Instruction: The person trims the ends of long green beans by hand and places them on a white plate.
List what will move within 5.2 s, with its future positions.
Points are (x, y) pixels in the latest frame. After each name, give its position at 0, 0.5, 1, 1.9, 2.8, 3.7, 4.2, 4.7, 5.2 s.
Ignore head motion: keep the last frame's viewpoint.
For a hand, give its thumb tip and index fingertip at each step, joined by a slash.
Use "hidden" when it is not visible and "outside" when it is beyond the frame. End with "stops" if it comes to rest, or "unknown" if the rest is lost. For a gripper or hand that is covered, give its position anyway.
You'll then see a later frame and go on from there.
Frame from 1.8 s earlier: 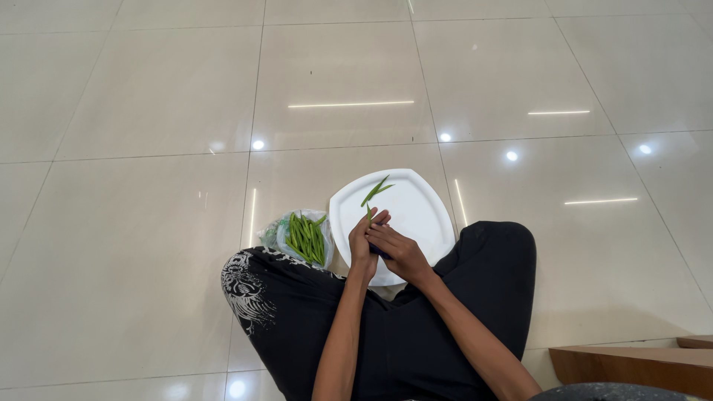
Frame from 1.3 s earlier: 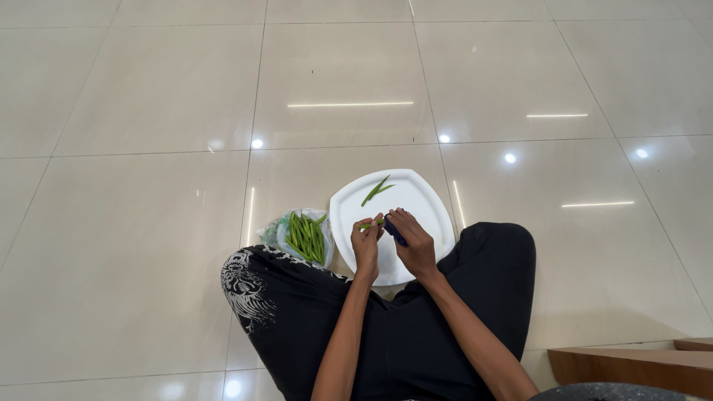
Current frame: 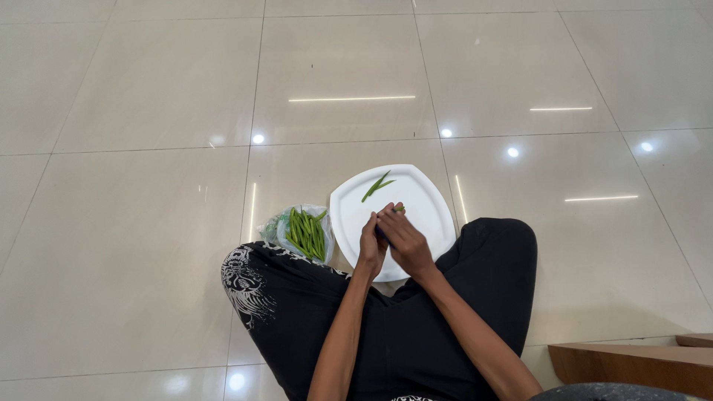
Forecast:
long green bean: (393, 212) (381, 220) (380, 219) hidden (386, 219) (382, 221) (394, 214) (389, 217) (392, 211)
small dark blue cloth: (381, 232) (392, 224) (393, 224) (395, 227) (402, 224) (396, 223) (379, 237) (399, 222) (376, 238)
left hand: (373, 213)/(393, 205) (371, 212)/(392, 204) (361, 210)/(393, 203) (381, 212)/(396, 202) (363, 212)/(393, 202) (362, 211)/(392, 204) (357, 210)/(392, 207) (379, 212)/(393, 206) (351, 211)/(390, 204)
right hand: (392, 231)/(378, 218) (399, 226)/(390, 209) (402, 226)/(390, 209) (401, 227)/(390, 210) (407, 224)/(398, 204) (402, 226)/(393, 207) (389, 239)/(373, 220) (409, 227)/(397, 205) (391, 240)/(373, 223)

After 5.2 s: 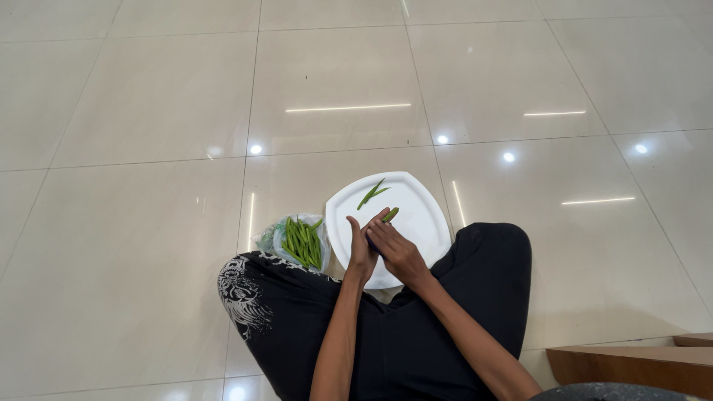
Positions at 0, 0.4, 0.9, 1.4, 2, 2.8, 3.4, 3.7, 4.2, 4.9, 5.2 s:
small dark blue cloth: (373, 243) (388, 235) (382, 235) (378, 238) (398, 225) (391, 225) (385, 231) (386, 229) (382, 236) (380, 237) (395, 227)
left hand: (347, 217)/(387, 209) (379, 220)/(390, 209) (361, 216)/(387, 210) (349, 216)/(389, 213) (381, 220)/(389, 210) (375, 217)/(389, 209) (379, 225)/(385, 208) (374, 223)/(381, 210) stops
right hand: (389, 245)/(370, 229) (392, 235)/(381, 216) (394, 234)/(379, 220) (389, 237)/(374, 222) (405, 227)/(396, 206) (402, 227)/(389, 208) (393, 231)/(383, 215) (395, 229)/(383, 213) (391, 235)/(377, 222) (390, 236)/(376, 222) (401, 227)/(389, 209)

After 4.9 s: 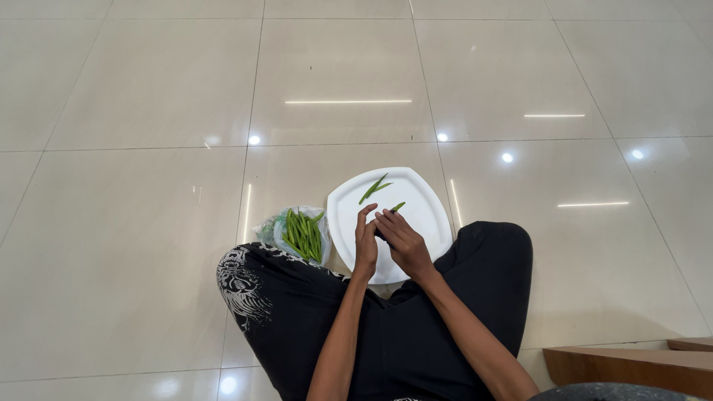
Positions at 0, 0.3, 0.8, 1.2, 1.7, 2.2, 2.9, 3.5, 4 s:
long green bean: (396, 209) (383, 219) (381, 219) (388, 221) (383, 219) (397, 209) stops
small dark blue cloth: (381, 233) (396, 224) (393, 222) (401, 222) (392, 224) (382, 229) stops
right hand: (391, 232)/(378, 218) (402, 224)/(391, 205) (402, 225)/(389, 206) (407, 222)/(398, 204) (401, 225)/(389, 209) (390, 229)/(379, 215) stops

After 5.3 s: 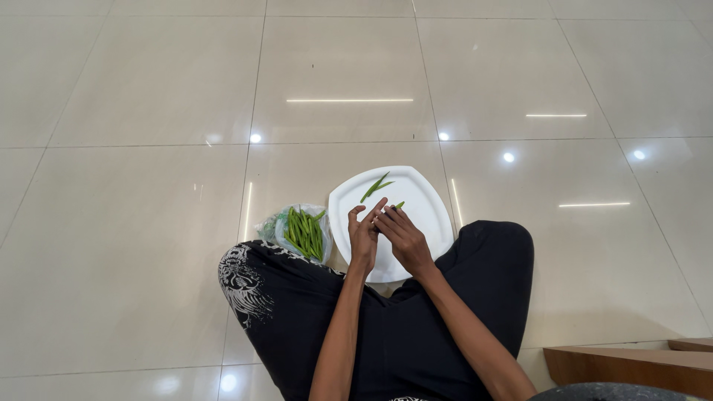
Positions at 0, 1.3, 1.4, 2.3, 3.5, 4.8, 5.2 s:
long green bean: (398, 207) (382, 218) (383, 218) (381, 215) (390, 209) (385, 218) (386, 219)
small dark blue cloth: (383, 224) (394, 219) (397, 218) (397, 223) (385, 227) (396, 220) (395, 219)
left hand: (369, 219)/(364, 208) (369, 221)/(363, 211) (371, 222)/(365, 211) (383, 218)/(375, 212) (380, 219)/(380, 211) (385, 219)/(377, 208) (379, 220)/(368, 207)
right hand: (393, 228)/(376, 217) (405, 222)/(391, 205) (407, 223)/(394, 203) (405, 227)/(393, 208) (397, 231)/(384, 216) (405, 225)/(394, 208) (404, 223)/(393, 206)

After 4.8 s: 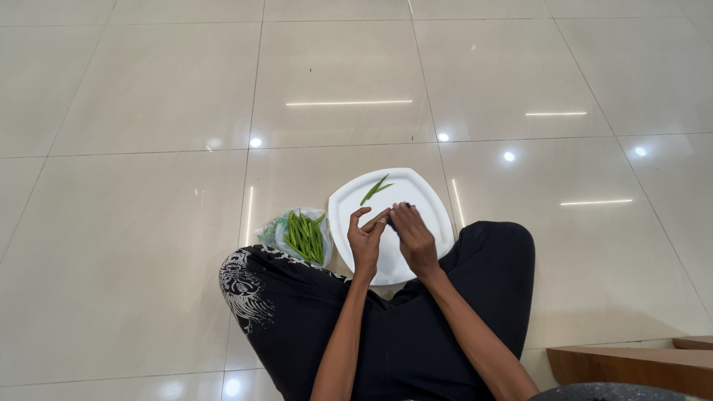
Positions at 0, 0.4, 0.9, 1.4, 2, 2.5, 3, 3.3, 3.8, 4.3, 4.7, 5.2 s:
long green bean: (384, 219) (385, 220) (389, 218) (388, 218) (384, 221) (384, 220) (384, 222) (387, 219) (385, 221) (386, 223) (395, 210) (396, 208)
right hand: (404, 226)/(392, 209) (403, 224)/(392, 207) (401, 226)/(385, 214) (405, 225)/(395, 207) (406, 224)/(393, 206) (406, 221)/(394, 204) (401, 221)/(390, 208) (398, 224)/(386, 211) (405, 223)/(391, 207) (404, 224)/(392, 208) (398, 227)/(381, 216) (392, 233)/(377, 221)

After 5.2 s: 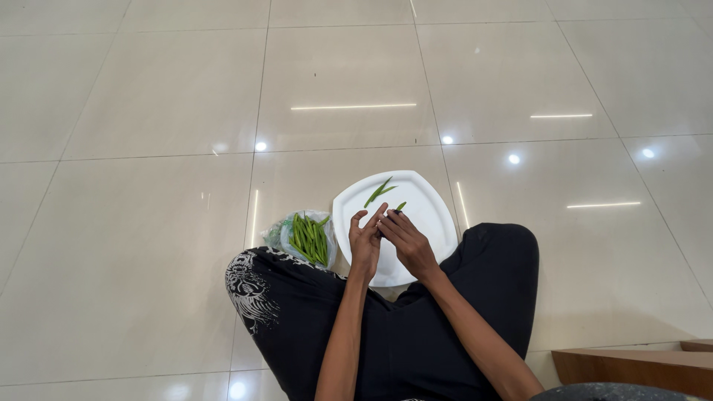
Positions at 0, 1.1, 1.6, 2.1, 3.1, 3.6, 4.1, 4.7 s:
long green bean: (399, 208) (402, 210) (385, 213) (375, 188) stops
small dark blue cloth: (388, 222) (393, 218) (415, 221) (415, 222) (408, 225) stops
left hand: (374, 223)/(367, 213) (374, 226)/(367, 214) (362, 210)/(366, 205) (362, 200)/(368, 187) (315, 230)/(318, 232) (312, 228)/(312, 227) (313, 228)/(302, 225) (307, 216)/(302, 217)
right hand: (395, 233)/(379, 221) (395, 233)/(379, 222) (420, 228)/(413, 203) (420, 232)/(413, 206) (414, 233)/(404, 210) stops

